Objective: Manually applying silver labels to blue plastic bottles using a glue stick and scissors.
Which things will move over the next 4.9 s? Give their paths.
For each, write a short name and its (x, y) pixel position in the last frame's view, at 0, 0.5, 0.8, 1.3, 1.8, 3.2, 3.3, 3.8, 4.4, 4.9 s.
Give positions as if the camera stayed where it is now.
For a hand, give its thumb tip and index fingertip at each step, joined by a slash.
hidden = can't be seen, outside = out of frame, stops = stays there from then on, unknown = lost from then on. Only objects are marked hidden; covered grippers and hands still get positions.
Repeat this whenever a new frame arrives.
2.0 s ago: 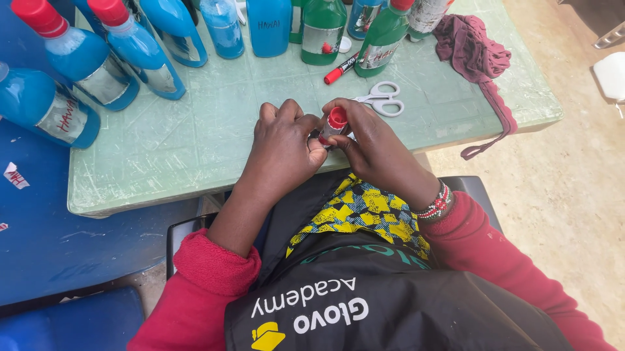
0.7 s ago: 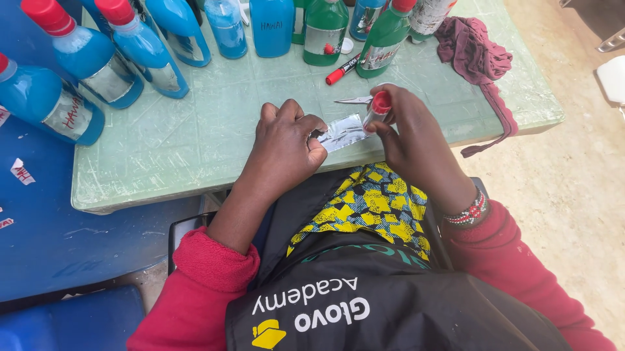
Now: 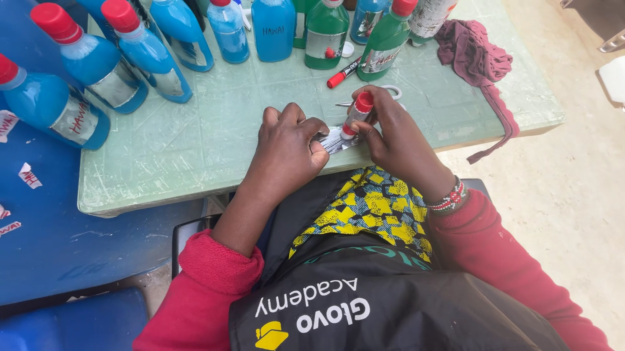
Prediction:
red and white glue stick: (356, 115) (380, 96) (333, 115) (365, 95) (434, 73) (413, 75) stops
silver label strip: (335, 140) (346, 135) (332, 145) (344, 137) (345, 134) (348, 141) (348, 142) (347, 140) (358, 121) (360, 103)
left hand: (311, 147)/(323, 134) (313, 148)/(326, 127) (312, 147)/(314, 100) (311, 149)/(324, 118) (309, 148)/(324, 119) (317, 145)/(325, 112) (318, 139)/(329, 113) (311, 133)/(335, 105) (347, 104)/(353, 103) (355, 98)/(350, 106)
right hand: (352, 125)/(357, 94) (364, 106)/(372, 75) (325, 125)/(324, 89) (358, 105)/(366, 73) (432, 80)/(445, 71) (367, 115)/(369, 120) (374, 111)/(373, 117) (369, 117)/(369, 119) (379, 98)/(378, 101) (397, 105)/(377, 88)

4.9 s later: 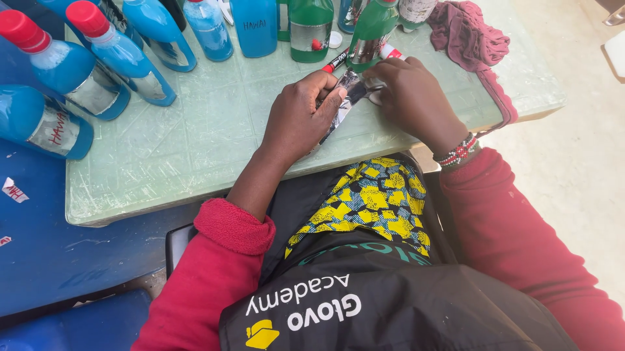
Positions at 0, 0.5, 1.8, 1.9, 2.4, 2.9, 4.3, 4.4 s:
silver tape roll: hidden (306, 137) (306, 137) (306, 137) (306, 137) (306, 137) (304, 125) (311, 122)
silver label strip: (347, 96) (344, 95) (332, 101) (332, 102) (332, 99) (335, 96) (250, 76) (246, 80)
white-handled scissors: (375, 90) (388, 112) (359, 160) (365, 162) (346, 147) (345, 145) (359, 102) (359, 102)
left hand: (341, 91)/(338, 99) (345, 86)/(338, 98) (338, 81)/(339, 86) (339, 81)/(341, 83) (338, 82)/(341, 83) (339, 81)/(340, 81) (243, 74)/(249, 74) (238, 75)/(246, 73)
right hand: (388, 95)/(366, 77) (398, 131)/(398, 112) (358, 163)/(366, 160) (369, 165)/(376, 162) (347, 151)/(357, 149) (346, 148)/(359, 147) (286, 136)/(310, 97) (295, 134)/(307, 100)

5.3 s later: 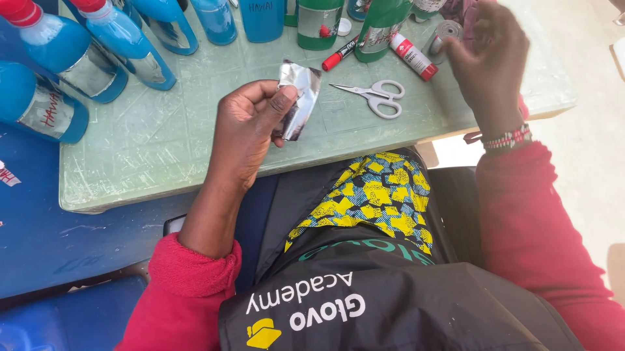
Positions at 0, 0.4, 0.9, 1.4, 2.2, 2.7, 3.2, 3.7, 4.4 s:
silver label strip: (299, 99) (338, 132) (372, 115) (386, 122) (338, 122) (333, 107) (309, 89) (299, 86) (307, 85)
blue bottle with red cap: (263, 16) (263, 16) (263, 16) (275, 22) (305, 66) stops
left hand: (293, 90)/(296, 98) (336, 117)/(343, 109) (307, 89)/(299, 74) (280, 11)/(251, 3) (316, 78)/(292, 45) (337, 123)/(327, 116) (295, 97)/(292, 100) (291, 95)/(281, 103) (290, 95)/(282, 102)
right hand: (445, 39)/(467, 15) (343, 128)/(330, 96) (360, 105)/(368, 104) (375, 102)/(382, 100) (331, 105)/(345, 104) (335, 95)/(350, 98) (318, 85)/(326, 83) (314, 79)/(328, 74) (319, 72)/(322, 55)

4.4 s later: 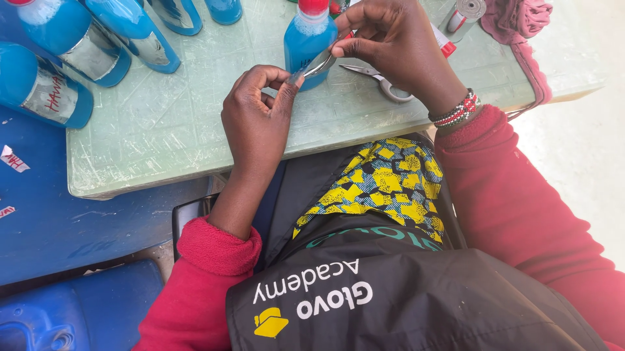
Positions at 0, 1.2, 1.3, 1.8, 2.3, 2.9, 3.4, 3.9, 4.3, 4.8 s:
silver label strip: (315, 65) (315, 61) (317, 61) (314, 66) (312, 68) (322, 66) (329, 63) (312, 75) (334, 69) (354, 83)
blue bottle with red cap: (310, 44) (310, 44) (310, 44) (310, 44) (310, 44) (312, 46) (316, 45) (313, 47) (339, 47) (353, 64)
left hand: (297, 76)/(289, 84) (290, 61)/(287, 51) (292, 63)/(289, 54) (299, 69)/(293, 62) (304, 87)/(293, 58) (301, 86)/(293, 70) (306, 90)/(301, 66) (291, 71)/(302, 63) (311, 61)/(319, 53) (310, 71)/(332, 96)
right hand: (328, 52)/(331, 33) (363, 56)/(362, 53) (350, 62)/(346, 58) (339, 70)/(337, 57) (335, 64)/(340, 46) (294, 63)/(310, 10) (296, 58)/(305, 6) (293, 68)/(303, 12) (328, 32)/(332, 3) (336, 90)/(368, 15)

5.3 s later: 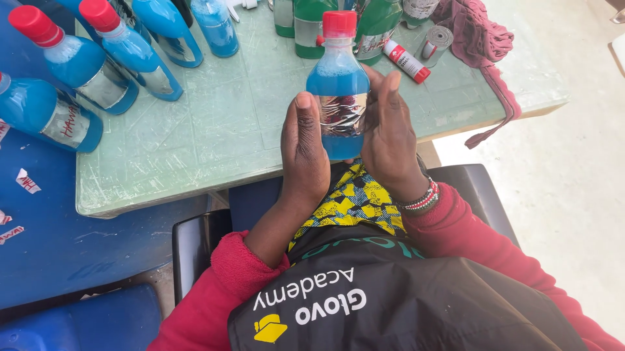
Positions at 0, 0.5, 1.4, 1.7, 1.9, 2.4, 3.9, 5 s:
silver label strip: (342, 114) (334, 116) (331, 120) (334, 128) (333, 128) (340, 122) (304, 135) (121, 117)
blue bottle with red cap: (338, 96) (328, 98) (325, 103) (328, 113) (326, 112) (335, 105) (305, 106) (108, 100)
left hand: (301, 99)/(317, 124) (293, 115)/(312, 88) (291, 124)/(308, 100) (299, 125)/(320, 123) (296, 125)/(317, 130) (304, 119)/(328, 112) (329, 134)/(300, 111) (149, 95)/(59, 99)
right hand: (395, 83)/(343, 67) (377, 97)/(332, 79) (368, 92)/(328, 84) (361, 100)/(325, 95) (357, 99)/(323, 97) (373, 94)/(336, 82) (360, 104)/(338, 90) (390, 88)/(386, 78)

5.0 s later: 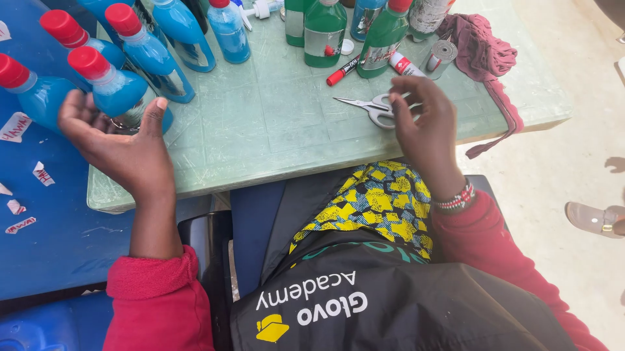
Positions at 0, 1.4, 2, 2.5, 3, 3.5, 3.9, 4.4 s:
red and white glue stick: (405, 66) (472, 68) (469, 75) (439, 40) (430, 45) (441, 57) (467, 62) (460, 56)
green bottle with red cap: (324, 32) (328, 28) (323, 28) (307, 31) (306, 36) stops
left hand: (163, 95)/(80, 94) (337, 50)/(311, 5) (337, 45)/(305, 22) (319, 57)/(286, 29) (382, 63)/(362, 10) (383, 68)/(373, 29) (366, 112)/(369, 92) (401, 131)/(398, 112)
right hand: (393, 95)/(391, 85) (457, 86)/(460, 61) (453, 83)/(450, 68) (409, 49)/(415, 29) (402, 53)/(405, 43) (413, 63)/(418, 52) (439, 85)/(443, 67) (430, 61)/(446, 47)

